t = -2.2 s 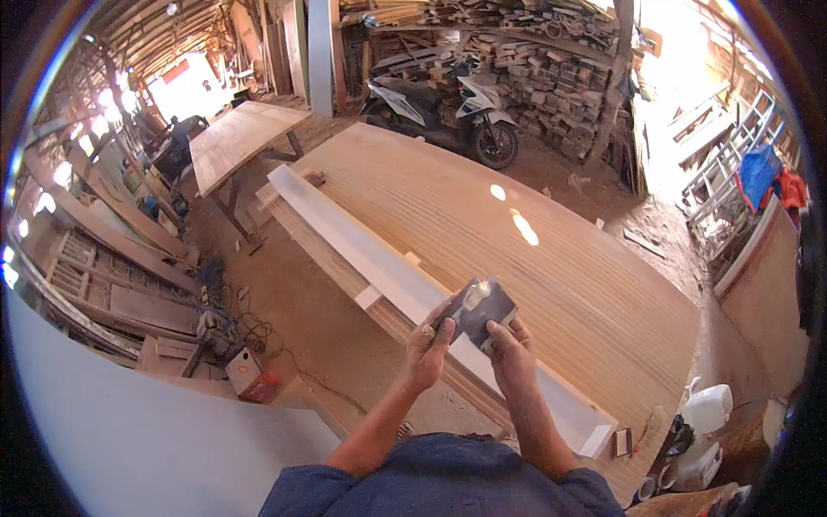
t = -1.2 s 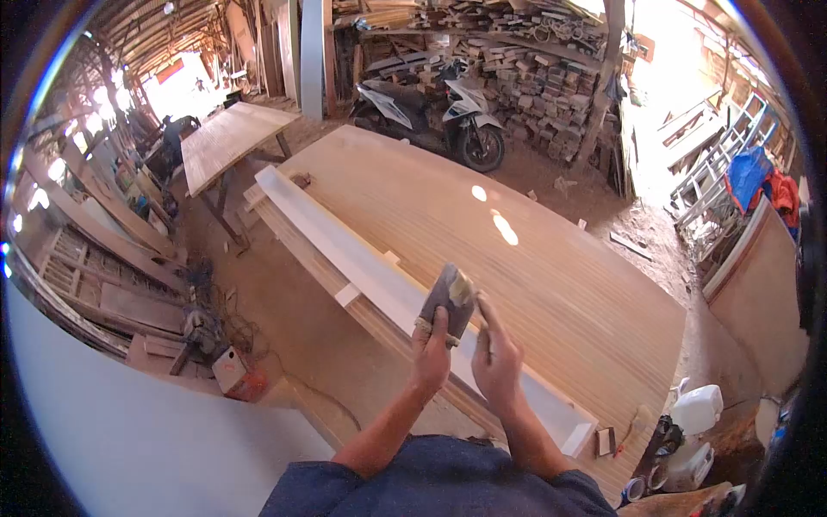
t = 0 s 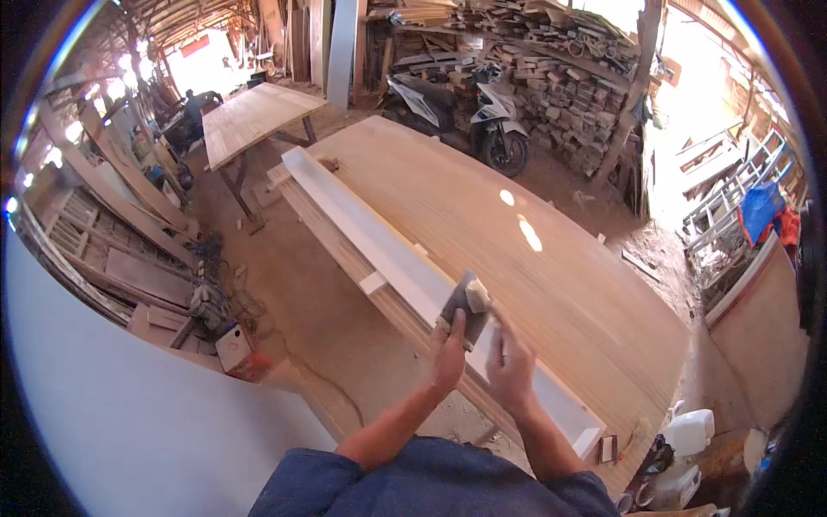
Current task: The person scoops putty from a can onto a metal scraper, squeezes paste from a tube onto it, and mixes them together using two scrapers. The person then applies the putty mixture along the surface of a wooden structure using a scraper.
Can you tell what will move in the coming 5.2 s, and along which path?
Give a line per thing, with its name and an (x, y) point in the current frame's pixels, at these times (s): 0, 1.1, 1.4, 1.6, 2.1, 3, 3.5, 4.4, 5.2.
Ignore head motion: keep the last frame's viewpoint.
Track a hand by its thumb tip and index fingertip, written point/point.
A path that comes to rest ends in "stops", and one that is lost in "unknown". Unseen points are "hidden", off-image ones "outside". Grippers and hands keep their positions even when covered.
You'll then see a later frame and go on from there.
large metal scraper with putty: (465, 310) (465, 320) (465, 293) (500, 310) (524, 341) (431, 228) (439, 225) (488, 304) (525, 395)
small dark metal scraper: (498, 319) (508, 330) (519, 327) (524, 331) (558, 357) (445, 229) (452, 231) (533, 354) (550, 419)
left hand: (461, 308)/(470, 298) (443, 304)/(455, 300) (449, 294)/(458, 283) (494, 319)/(499, 305) (513, 318)/(527, 323) (419, 225)/(436, 225) (431, 223)/(448, 225) (472, 278)/(490, 283) (524, 367)/(534, 375)
right hand: (501, 328)/(498, 300) (509, 335)/(502, 321) (526, 337)/(531, 318) (529, 338)/(534, 320) (560, 363)/(554, 354) (441, 242)/(444, 218) (443, 243)/(448, 223) (537, 372)/(539, 357) (547, 439)/(554, 424)

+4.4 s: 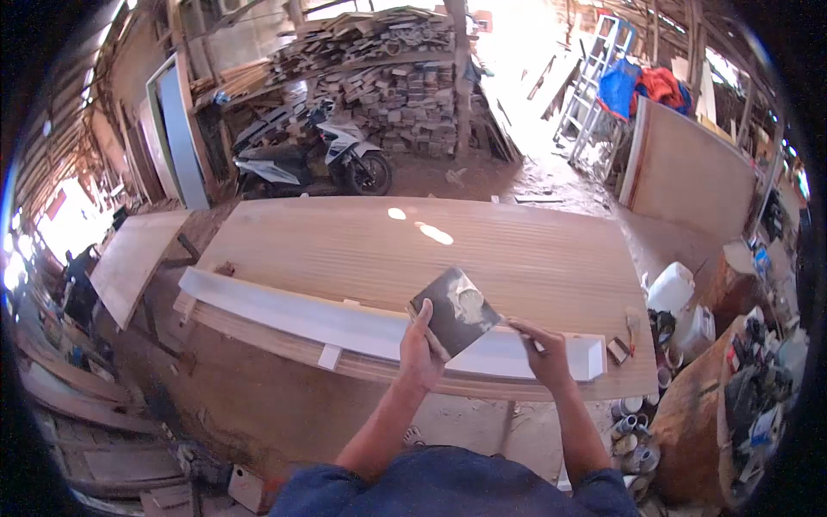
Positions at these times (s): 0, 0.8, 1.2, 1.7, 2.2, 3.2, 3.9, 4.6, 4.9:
large metal scraper with putty: (454, 313) (531, 360) (514, 348) (523, 336) (517, 324) (482, 310) (576, 374) stops
small dark metal scraper: (514, 326) (567, 362) (602, 350) (561, 344) (550, 327) (513, 317) (573, 407) (584, 418) (639, 416)
left hand: (428, 301)/(442, 295) (515, 341)/(526, 341) (492, 340)/(503, 335) (514, 339)/(524, 332) (508, 328)/(517, 320) (469, 286)/(489, 291) (563, 369)/(575, 368) (570, 354)/(580, 364) (573, 357)/(579, 364)
right hand: (527, 337)/(521, 325) (576, 377)/(573, 362) (602, 368)/(602, 344) (553, 364)/(551, 336) (545, 344)/(544, 314) (508, 332)/(512, 307) (569, 419)/(582, 411) (583, 438)/(582, 418) (645, 435)/(638, 420)

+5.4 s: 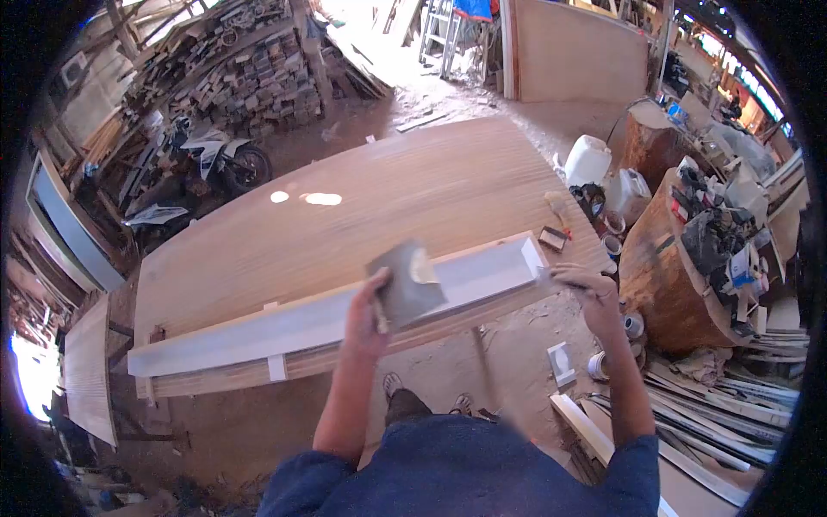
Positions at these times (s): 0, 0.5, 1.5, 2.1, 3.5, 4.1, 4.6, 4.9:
large metal scraper with putty: (406, 284) (340, 342) (368, 337) (371, 338) (400, 318) stops
small dark metal scraper: (556, 279) (442, 292) (407, 279) (423, 276) (471, 260) (490, 256) (506, 251) (518, 237)
left hand: (382, 270)/(395, 266) (329, 329)/(340, 333) (366, 323)/(379, 324) (367, 323)/(376, 329) (395, 305)/(400, 310) stops
right hand: (568, 293)/(560, 281) (440, 299)/(439, 281) (412, 292)/(400, 273) (429, 286)/(415, 268) (476, 273)/(462, 256) (495, 269)/(482, 251) (511, 264)/(499, 246) (525, 248)/(520, 229)

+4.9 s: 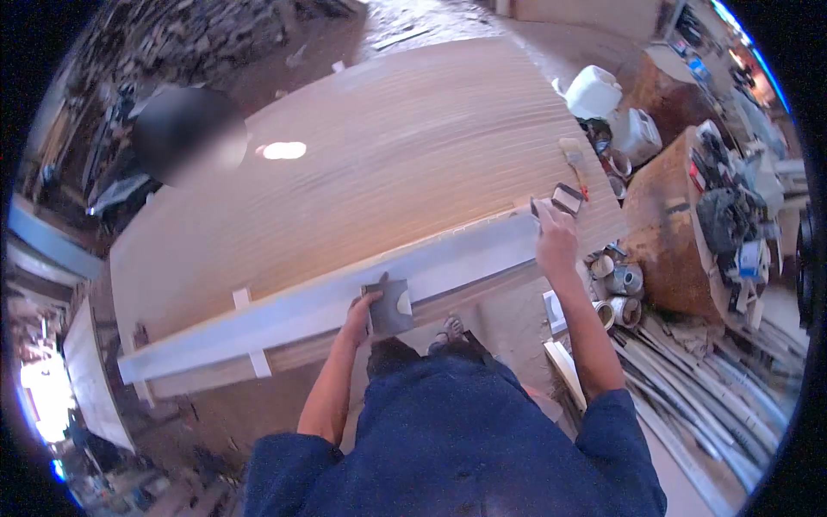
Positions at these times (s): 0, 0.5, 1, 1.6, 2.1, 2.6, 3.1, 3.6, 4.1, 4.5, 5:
large metal scraper with putty: (388, 308) (356, 326) (305, 335) (323, 328) (313, 331) (312, 328) (330, 312) (335, 324) (326, 319) (314, 303) (329, 321)
small dark metal scraper: (536, 213) (472, 226) (395, 248) (311, 336) (488, 270) (344, 308) (447, 305) (497, 176) (300, 222) (331, 307) (523, 188)
left hand: (378, 294)/(384, 293) (350, 309)/(365, 306) (299, 322)/(317, 315) (315, 310)/(330, 315) (307, 315)/(320, 315) (308, 313)/(320, 314) (317, 295)/(337, 298) (325, 309)/(338, 311) (317, 304)/(333, 305) (299, 283)/(322, 281) (322, 306)/(333, 306)
right hand: (543, 229)/(538, 202) (468, 244)/(478, 221) (394, 267)/(402, 243) (322, 360)/(309, 335) (485, 282)/(493, 272) (344, 320)/(342, 299) (441, 316)/(440, 293) (501, 164)/(510, 168) (303, 216)/(308, 202) (343, 336)/(327, 318) (518, 205)/(519, 187)

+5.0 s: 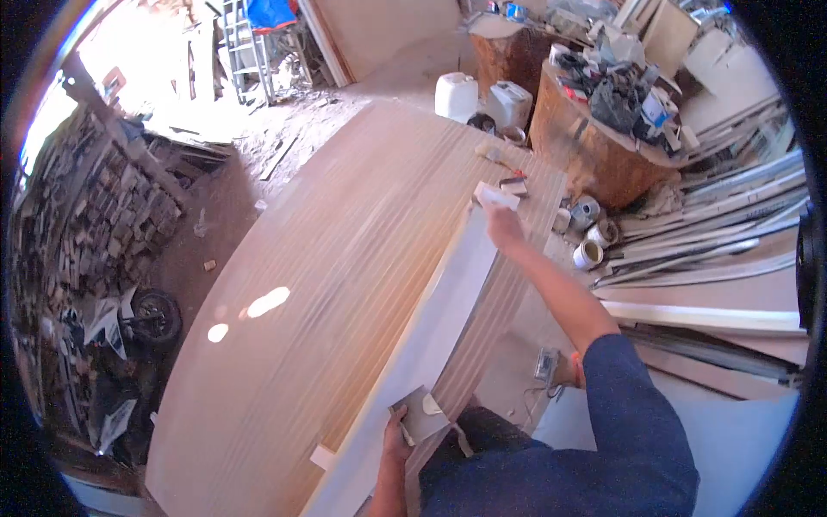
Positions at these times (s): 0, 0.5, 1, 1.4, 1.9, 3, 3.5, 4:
large metal scraper with putty: (419, 415) (420, 416) (420, 416) (419, 420) (410, 406) (409, 426) (412, 428) (404, 427)
small dark metal scraper: (487, 202) (453, 252) (426, 299) (395, 357) (454, 397) (373, 361) (487, 230) (429, 276)
left hand: (404, 407)/(411, 402) (406, 406)/(414, 403) (407, 408)/(416, 399) (407, 407)/(419, 401) (390, 399)/(405, 391) (397, 417)/(404, 409) (398, 422)/(405, 413) (394, 416)/(400, 406)
right hand: (493, 216)/(483, 204) (456, 268)/(448, 250) (429, 319)/(421, 295) (403, 373)/(390, 353) (475, 406)/(458, 395) (380, 369)/(364, 360) (493, 238)/(492, 225) (446, 288)/(435, 272)

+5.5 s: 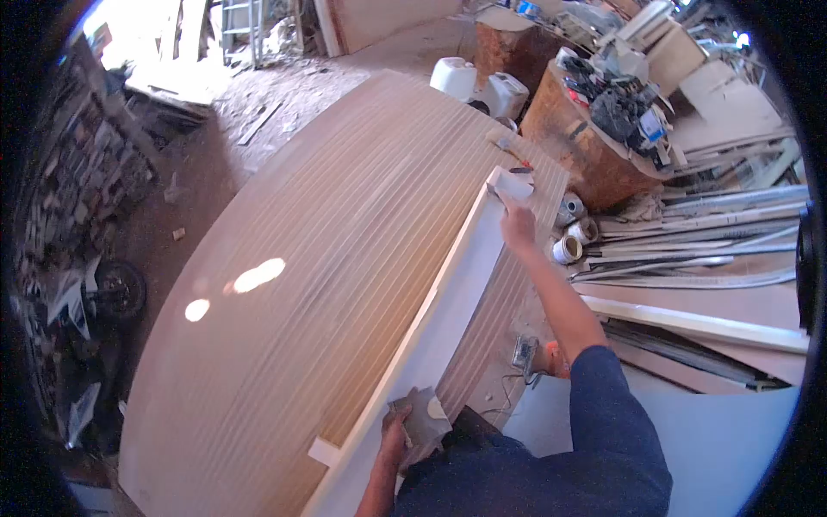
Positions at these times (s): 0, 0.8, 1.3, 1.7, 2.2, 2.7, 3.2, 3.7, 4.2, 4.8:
large metal scraper with putty: (420, 419) (420, 417) (416, 418) (417, 420) (413, 413) (420, 417) (421, 436) (443, 406) (481, 381) (448, 381)
small dark metal scraper: (498, 196) (467, 232) (444, 271) (419, 313) (389, 395) (462, 427) (454, 309) (478, 403) (514, 388) (567, 232)
left hand: (411, 404)/(415, 392) (408, 408)/(413, 394) (407, 409)/(414, 392) (406, 411)/(413, 392) (407, 405)/(416, 398) (403, 409)/(416, 398) (411, 428)/(408, 419) (426, 400)/(437, 390) (468, 396)/(476, 379) (437, 371)/(441, 368)
right hand: (507, 210)/(500, 194) (474, 246)/(464, 225) (453, 290)/(441, 267) (426, 331)/(415, 307) (407, 410)/(390, 390) (480, 430)/(461, 424) (456, 318)/(447, 310) (487, 410)/(474, 400) (515, 404)/(512, 393) (563, 245)/(563, 222)

